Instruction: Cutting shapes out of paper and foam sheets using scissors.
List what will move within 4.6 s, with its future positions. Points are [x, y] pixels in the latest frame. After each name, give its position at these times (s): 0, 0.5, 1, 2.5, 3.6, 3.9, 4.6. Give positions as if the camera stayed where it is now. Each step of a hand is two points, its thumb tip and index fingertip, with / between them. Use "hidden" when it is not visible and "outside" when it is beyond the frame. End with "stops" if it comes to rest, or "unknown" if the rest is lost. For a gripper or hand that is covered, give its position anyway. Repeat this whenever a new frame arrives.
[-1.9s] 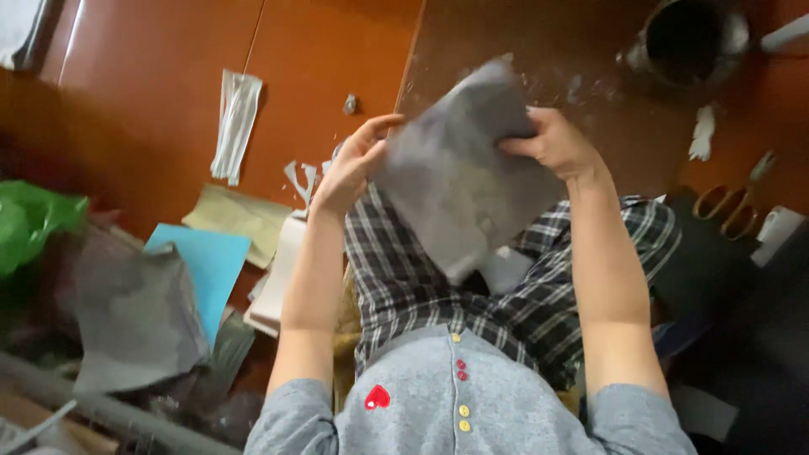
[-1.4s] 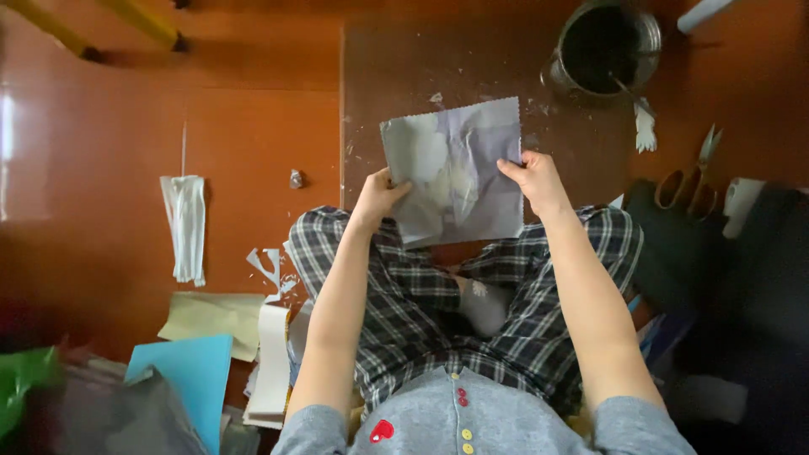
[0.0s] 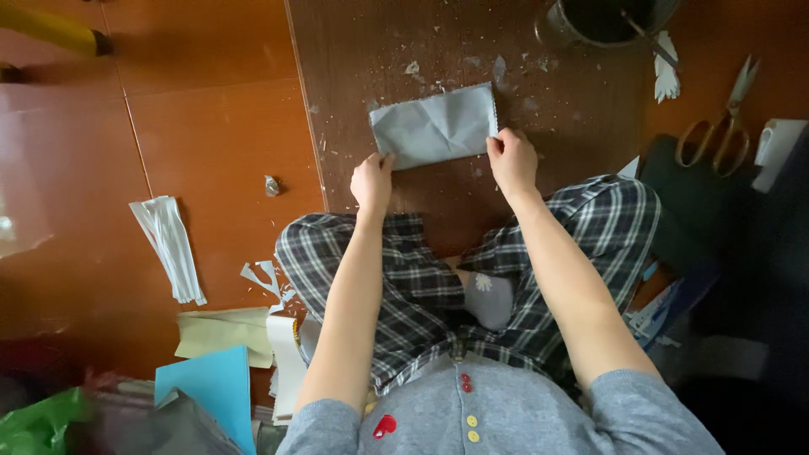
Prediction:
gray paper sheet: [434, 128] [434, 128] [439, 131] [448, 164] [447, 151] stops
left hand: [393, 157]/[385, 166] [401, 152]/[404, 127] [440, 150]/[425, 114] [414, 162]/[409, 158] [405, 173]/[399, 175] [404, 169]/[396, 172] [403, 166]/[393, 166]
right hand: [488, 140]/[497, 143] [487, 139]/[496, 144] [475, 127]/[479, 126] [478, 144]/[476, 140] [488, 160]/[495, 160] [491, 155]/[500, 155] [491, 152]/[503, 153]

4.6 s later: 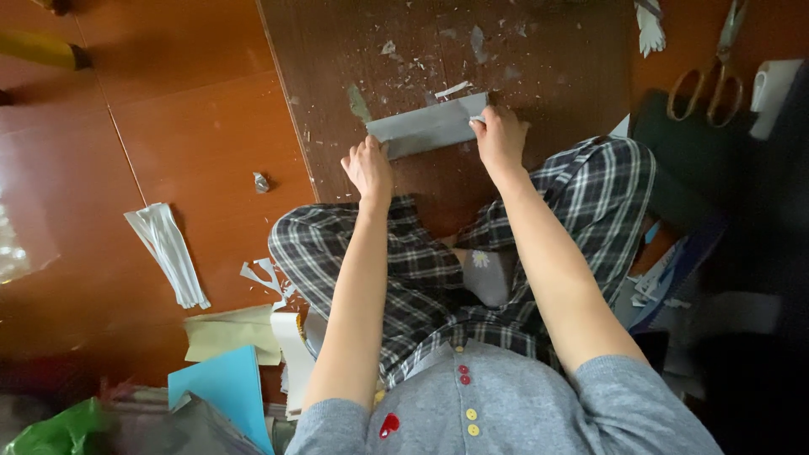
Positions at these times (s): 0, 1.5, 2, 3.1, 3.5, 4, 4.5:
gray paper sheet: [429, 126] [423, 130] [426, 137] [424, 142] [428, 143] stops
left hand: [386, 148]/[376, 149] [394, 156]/[394, 142] [410, 172]/[407, 157] [403, 153]/[406, 135] [406, 154]/[410, 145] [412, 163]/[410, 151] [412, 176]/[421, 148]
right hand: [472, 123]/[484, 124] [438, 117]/[415, 103] [430, 141]/[402, 132] [436, 156]/[414, 135] [450, 148]/[445, 143] [445, 149]/[441, 148] [445, 163]/[435, 149]

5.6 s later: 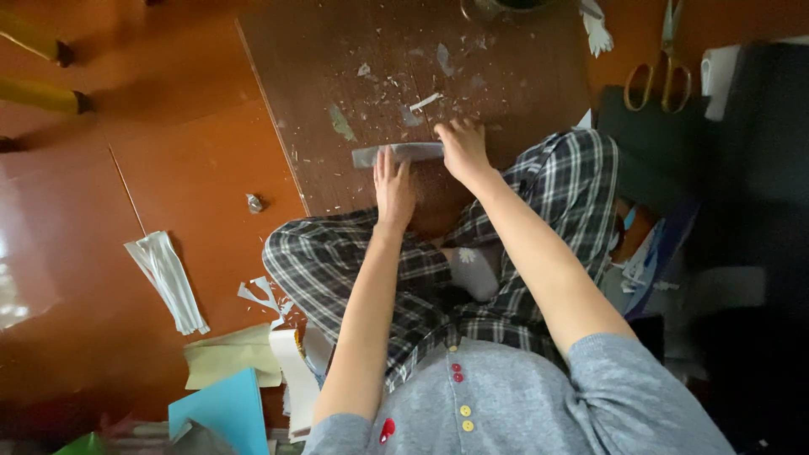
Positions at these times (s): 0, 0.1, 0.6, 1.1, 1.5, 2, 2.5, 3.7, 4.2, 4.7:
gray paper sheet: [416, 152] [408, 150] [415, 157] [453, 199] [450, 236] [418, 234] [392, 195] [244, 283] [202, 446] [200, 447]
gold-handled scissors: [662, 58] [662, 58] [662, 58] [662, 58] [662, 58] [662, 58] [662, 58] [539, 111] [297, 339] [296, 336]
left hand: [411, 177]/[409, 161] [408, 178]/[407, 169] [412, 206]/[419, 210] [430, 247]/[431, 250] [437, 268]/[433, 275] [407, 267]/[411, 271] [437, 213]/[433, 199] [286, 256]/[268, 247] [207, 399]/[198, 388] [217, 396]/[211, 390]
right hand: [440, 139]/[439, 136] [434, 156]/[438, 152] [422, 209]/[421, 194] [417, 229]/[424, 226] [432, 228]/[429, 215] [505, 166]/[513, 140] [438, 216]/[425, 199] [520, 176]/[521, 139] [284, 389]/[270, 361] [287, 387]/[273, 380]

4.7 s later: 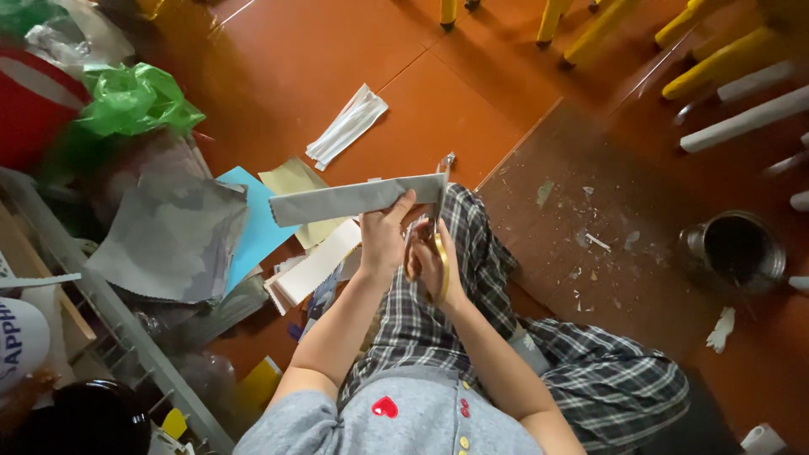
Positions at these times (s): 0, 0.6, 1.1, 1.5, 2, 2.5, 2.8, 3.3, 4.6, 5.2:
gray paper sheet: [358, 198] [355, 156] [397, 126] [415, 132] [394, 146] [398, 154] [418, 153] [421, 156] [417, 189] [369, 171]
gold-handled scissors: [437, 231] [434, 234] [423, 248] [422, 248] [415, 255] [428, 259] [432, 253] [438, 253] [429, 242] [408, 233]
left hand: [416, 191]/[408, 186] [405, 186]/[398, 180] [395, 177]/[399, 185] [399, 178]/[400, 192] [402, 156]/[399, 161] [393, 158]/[400, 178] [413, 154]/[412, 171] [412, 160]/[417, 183] [421, 199]/[418, 210] [371, 174]/[374, 175]
right hand: [412, 243]/[412, 229] [409, 250]/[409, 233] [402, 259]/[403, 237] [404, 253]/[401, 247] [406, 263]/[404, 258] [407, 258]/[409, 254] [411, 252]/[410, 247] [417, 260]/[418, 266] [412, 237]/[407, 246] [394, 237]/[390, 231]

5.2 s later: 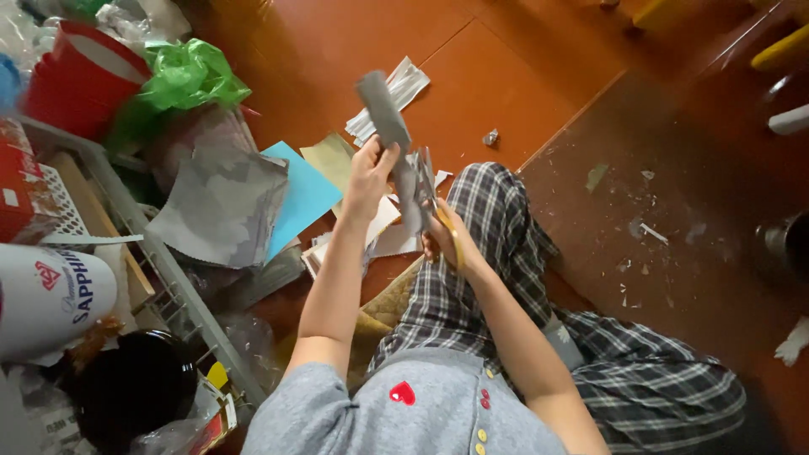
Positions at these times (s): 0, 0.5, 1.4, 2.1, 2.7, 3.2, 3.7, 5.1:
gray paper sheet: [398, 145] [431, 176] [445, 193] [437, 207] [444, 207] [436, 226] [401, 196] [404, 171]
gold-handled scissors: [437, 211] [446, 221] [458, 231] [456, 226] [460, 222] [451, 217] [440, 223] [472, 214]
left hand: [400, 149]/[404, 150] [431, 182]/[431, 186] [447, 157]/[440, 156] [451, 154]/[444, 163] [448, 169]/[439, 181] [440, 174]/[438, 179] [422, 184]/[421, 179] [406, 170]/[400, 168]
right hand: [422, 214]/[419, 209] [426, 225]/[425, 220] [447, 188]/[441, 222] [442, 228]/[439, 219] [438, 224]/[438, 220] [431, 225]/[442, 193] [422, 228]/[425, 220] [451, 212]/[466, 190]

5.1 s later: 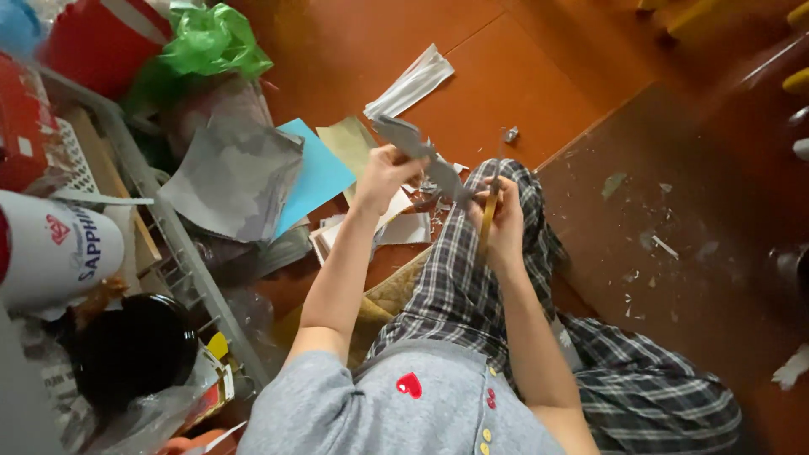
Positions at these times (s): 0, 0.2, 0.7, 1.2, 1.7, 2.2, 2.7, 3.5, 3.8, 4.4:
gray paper sheet: [426, 158] [400, 118] [458, 159] [461, 156] [458, 155] [430, 154] [456, 148] [472, 161] [465, 171] [447, 127]
gold-handled scissors: [489, 209] [467, 234] [466, 216] [475, 222] [471, 218] [458, 214] [443, 201] [459, 207] [458, 208] [454, 220]
left hand: [428, 157]/[423, 155] [398, 121]/[398, 126] [456, 153]/[454, 161] [473, 158]/[465, 153] [461, 163]/[456, 155] [405, 131]/[409, 116] [421, 139]/[421, 128] [456, 159]/[451, 155] [446, 158]/[443, 154] [419, 123]/[424, 118]
right hand: [469, 204]/[486, 183] [440, 228]/[450, 212] [449, 208]/[451, 209] [454, 219]/[454, 210] [454, 226]/[451, 225] [442, 225]/[441, 221] [426, 208]/[426, 196] [441, 210]/[439, 202] [440, 209]/[439, 205] [435, 218]/[443, 212]

